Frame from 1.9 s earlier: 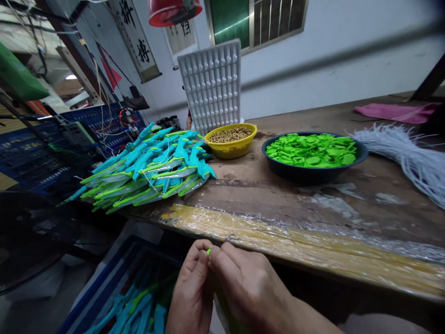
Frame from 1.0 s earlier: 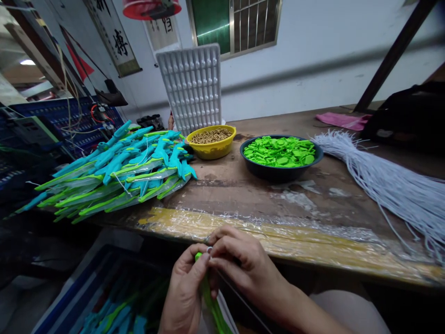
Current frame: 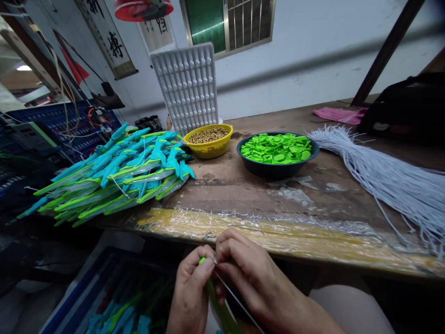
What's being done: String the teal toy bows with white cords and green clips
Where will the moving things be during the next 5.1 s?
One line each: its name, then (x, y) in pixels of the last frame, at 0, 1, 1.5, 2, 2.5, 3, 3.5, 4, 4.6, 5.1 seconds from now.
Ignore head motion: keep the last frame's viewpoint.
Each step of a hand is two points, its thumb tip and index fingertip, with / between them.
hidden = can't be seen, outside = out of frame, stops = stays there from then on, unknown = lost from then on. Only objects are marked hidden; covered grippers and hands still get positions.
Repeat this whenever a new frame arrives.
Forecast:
teal and green toy bow: (222, 314) (226, 319) (228, 324) (229, 325) (231, 329) (235, 327) (221, 315) (227, 320) (209, 301) (169, 288)
white cord: (240, 304) (237, 304) (231, 299) (234, 306) (252, 318) (236, 309) (224, 293) (216, 281) (209, 272) (272, 300)
left hand: (211, 255)/(213, 270) (214, 260)/(217, 274) (215, 262)/(216, 279) (216, 268)/(217, 283) (224, 270)/(219, 277) (217, 268)/(214, 280) (219, 264)/(216, 277) (214, 263)/(212, 282) (204, 254)/(201, 271) (176, 265)/(166, 263)
right hand: (223, 260)/(226, 275) (225, 263)/(221, 278) (229, 274)/(219, 276) (226, 279)/(215, 280) (227, 263)/(234, 285) (229, 277)/(220, 283) (229, 270)/(229, 288) (225, 271)/(223, 286) (223, 293)/(222, 284) (262, 154)/(261, 152)

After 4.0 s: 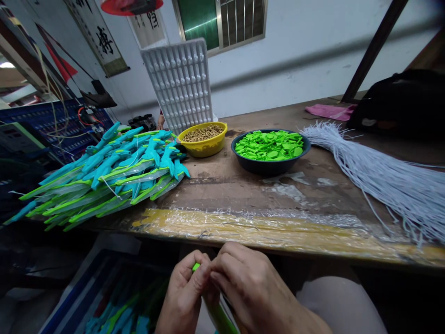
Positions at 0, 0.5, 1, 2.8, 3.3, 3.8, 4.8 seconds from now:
teal and green toy bow: (221, 317) (204, 299) (166, 287) hidden hidden (345, 278) (300, 254)
white cord: (211, 279) (205, 271) (267, 294) hidden hidden (269, 208) (245, 216)
green plastic clip: hidden hidden hidden hidden hidden (421, 328) (320, 265)
left hand: (208, 262)/(207, 281) (199, 253)/(197, 270) (173, 265)/(163, 263) unknown
right hand: (219, 269)/(218, 284) (219, 290)/(217, 282) (257, 151)/(256, 150) unknown

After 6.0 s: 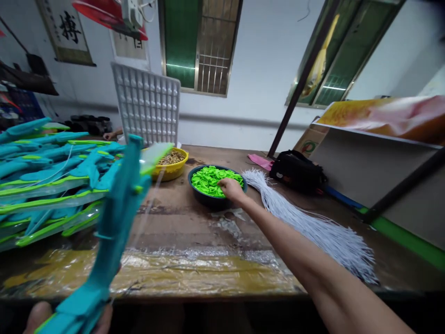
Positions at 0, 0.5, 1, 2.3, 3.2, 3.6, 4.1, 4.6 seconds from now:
teal and green toy bow: (175, 291) (166, 272) (157, 255) (177, 322) outside (173, 327) (178, 326) outside
white cord: (167, 266) (184, 274) (200, 281) outside outside (263, 282) outside (281, 281)
green plastic clip: hidden hidden (194, 261) (186, 309) (182, 317) (181, 312) (184, 333) outside
right hand: (214, 185)/(215, 183) (216, 177)/(216, 178) (201, 252)/(193, 248) (181, 293)/(177, 299) (181, 297)/(172, 307) (188, 316)/(193, 305) outside outside/(182, 311)

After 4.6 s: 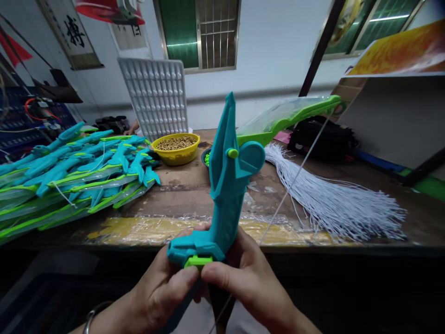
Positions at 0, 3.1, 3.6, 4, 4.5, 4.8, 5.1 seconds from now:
teal and green toy bow: hidden hidden hidden (263, 331) (228, 319) (233, 331) (233, 331)
white cord: hidden hidden hidden hidden hidden (269, 241) outside
right hand: (197, 274)/(200, 237) (173, 304)/(187, 318) (236, 161)/(240, 160) (284, 191)/(291, 191) (305, 199)/(306, 199) (292, 288)/(297, 299) outside

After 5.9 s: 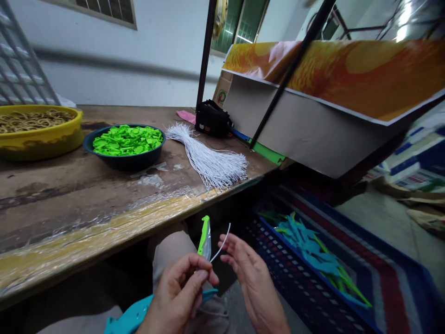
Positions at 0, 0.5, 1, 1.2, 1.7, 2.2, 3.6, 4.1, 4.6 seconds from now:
teal and green toy bow: (136, 315) (154, 309) (197, 274) (194, 277) (199, 280) (200, 285) (187, 307) outside outside
white cord: (218, 253) (225, 257) (217, 236) (211, 222) (212, 222) (214, 223) (210, 233) (118, 330) outside
left hand: (210, 264)/(210, 269) (204, 254)/(202, 253) (217, 229)/(218, 223) (220, 228)/(221, 225) (223, 232)/(224, 228) (223, 234)/(226, 228) (211, 223)/(207, 229) unknown
right hand: (233, 239)/(225, 234) (219, 247)/(219, 245) (218, 227)/(214, 235) (217, 223)/(210, 225) (218, 224)/(212, 226) (220, 226)/(214, 228) (215, 239)/(215, 231) unknown

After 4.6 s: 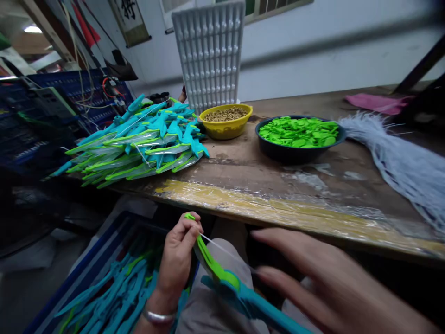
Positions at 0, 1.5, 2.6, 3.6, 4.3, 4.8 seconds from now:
teal and green toy bow: (257, 308) (221, 245) (238, 274) (248, 272) (251, 275) (248, 276)
white cord: (226, 252) (212, 242) hidden hidden hidden (238, 226)
left hand: (196, 225)/(195, 234) (194, 228)/(201, 238) (219, 216)/(220, 215) (239, 227)/(237, 233) stops
right hand: (237, 264)/(242, 253) (221, 240)/(223, 253) (229, 226)/(219, 229) (235, 227)/(242, 236) (236, 222)/(243, 231) (239, 225)/(242, 235)

